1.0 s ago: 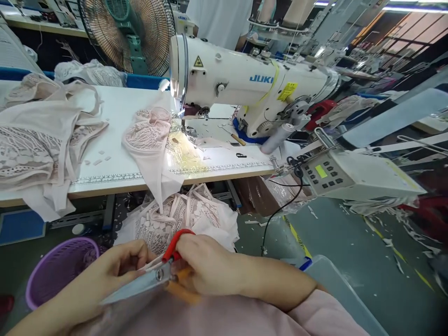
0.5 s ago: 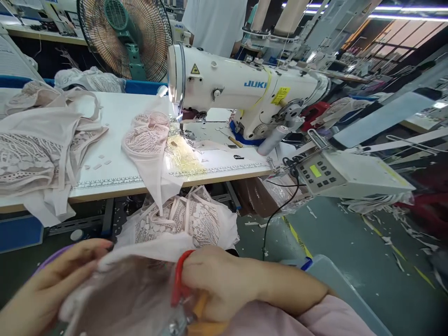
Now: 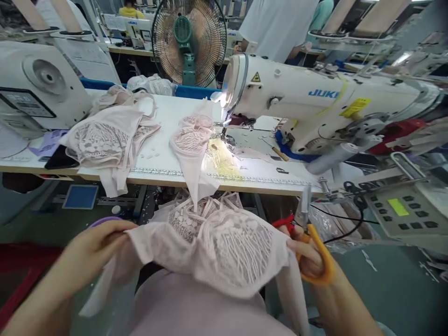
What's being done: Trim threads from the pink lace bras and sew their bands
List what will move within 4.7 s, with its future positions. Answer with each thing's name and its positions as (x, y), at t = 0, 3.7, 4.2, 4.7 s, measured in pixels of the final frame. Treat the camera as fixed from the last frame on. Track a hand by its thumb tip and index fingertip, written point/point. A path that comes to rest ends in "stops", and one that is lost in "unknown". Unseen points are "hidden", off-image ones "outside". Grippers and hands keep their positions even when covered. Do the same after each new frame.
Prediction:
red and yellow handled scissors: (304, 229) (199, 217) (203, 231) (195, 205)
pink lace bra: (206, 247) (110, 139) stops
pink lace bra: (188, 213) (182, 204) (178, 211) (211, 237)
right hand: (286, 241)/(289, 243) (200, 237)/(210, 229) (217, 237)/(216, 232) (212, 215)/(208, 211)

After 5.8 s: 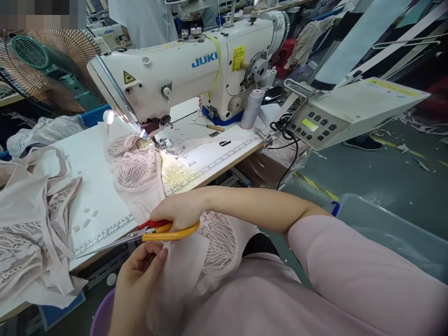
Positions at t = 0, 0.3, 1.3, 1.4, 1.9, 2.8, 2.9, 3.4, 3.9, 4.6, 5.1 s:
red and yellow handled scissors: (143, 234) (144, 237) (191, 251) (189, 252) (194, 245) (221, 207) (217, 217) (194, 266) (222, 253) (235, 252) (218, 245)
pink lace bra: (199, 257) (201, 257) (182, 283) (181, 285) (191, 286) (195, 270) (194, 269) (187, 298) (185, 305) (185, 310) (202, 293)
left hand: (165, 250)/(160, 254) (165, 250)/(159, 254) (149, 253)/(148, 260) (148, 253)/(146, 262) (170, 269)/(169, 270) (166, 290)/(175, 283) (170, 288)/(180, 280) (145, 314)/(162, 294) (135, 304)/(137, 312) (140, 274)/(139, 263) (175, 260)/(141, 238)
right hand: (169, 237)/(168, 228) (167, 238)/(168, 231) (198, 268)/(210, 256) (197, 271)/(209, 259) (190, 273)/(205, 247) (215, 215)/(235, 210) (208, 230)/(227, 221) (208, 273)/(205, 269) (217, 266)/(230, 253) (228, 259)/(243, 251) unknown

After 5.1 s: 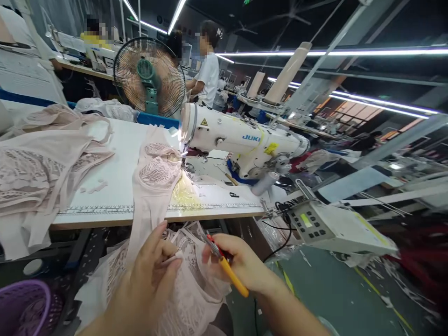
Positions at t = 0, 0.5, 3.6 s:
red and yellow handled scissors: (207, 270) (199, 251) (244, 277)
pink lace bra: (188, 299) (183, 297) (157, 295)
left hand: (171, 260)/(165, 223) (177, 260)/(177, 236) (135, 236)/(130, 236)

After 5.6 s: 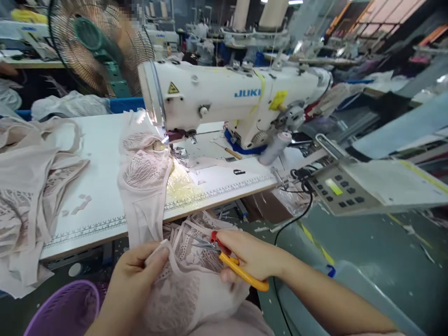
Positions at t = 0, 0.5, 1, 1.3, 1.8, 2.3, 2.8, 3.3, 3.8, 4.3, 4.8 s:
red and yellow handled scissors: (221, 253) (206, 258) (205, 257) (204, 255) (205, 256) (204, 257) (211, 244) (212, 250) (209, 253) (198, 246) (181, 250)
pink lace bra: (186, 297) (186, 302) (181, 300) (181, 300) (181, 301) (180, 300) (184, 299) (185, 305) (186, 306) (187, 304) (176, 308)
left hand: (170, 249)/(168, 257) (179, 253)/(171, 270) unknown
right hand: (216, 282)/(228, 256) (204, 299)/(220, 262) (207, 290)/(219, 262) (203, 293)/(218, 259) (201, 293)/(218, 259) (198, 281)/(215, 263) (200, 267)/(220, 248) (215, 264)/(228, 251) (216, 261)/(226, 253) (181, 282)/(204, 250) (157, 273)/(184, 255)

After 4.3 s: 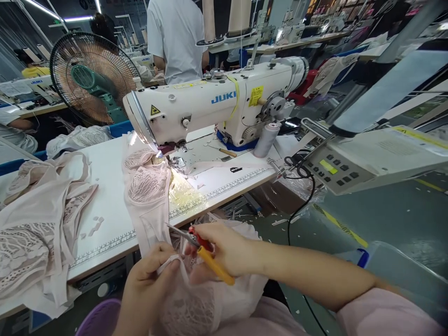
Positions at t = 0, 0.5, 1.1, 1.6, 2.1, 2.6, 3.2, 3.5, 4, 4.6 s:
red and yellow handled scissors: (200, 246) (185, 252) (187, 255) (187, 253) (199, 244) (217, 250) (218, 253) (218, 253) (211, 268) (222, 303)
pink lace bra: (196, 301) (186, 305) (185, 307) (187, 305) (189, 303) (196, 303) (197, 304) (196, 304) (190, 307) (171, 307)
left hand: (180, 257)/(182, 270) (161, 263)/(157, 267) (163, 261)/(158, 268) (170, 263)/(169, 257) (172, 261)/(173, 263) (175, 263)/(178, 266) (178, 263)/(178, 268) (177, 261)/(176, 269) (168, 258)/(167, 262) (140, 270)/(134, 271)
right hand: (188, 282)/(207, 250) (165, 275)/(189, 257) (165, 282)/(184, 260) (166, 283)/(191, 262) (190, 279)/(206, 250) (223, 266)/(234, 252) (219, 271)/(235, 253) (223, 270)/(236, 258) (215, 286)/(216, 265) (228, 291)/(223, 284)

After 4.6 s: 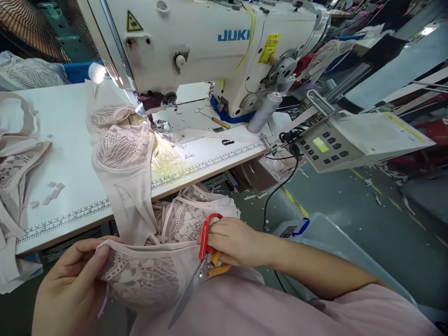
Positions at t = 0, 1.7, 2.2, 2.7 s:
red and yellow handled scissors: (203, 266) (228, 244) (221, 254) (210, 235)
pink lace bra: (150, 275) (136, 287) (170, 298) (199, 270)
right hand: (209, 255)/(205, 249) (231, 244)/(237, 241) (227, 260)/(234, 253) (221, 246)/(218, 241)

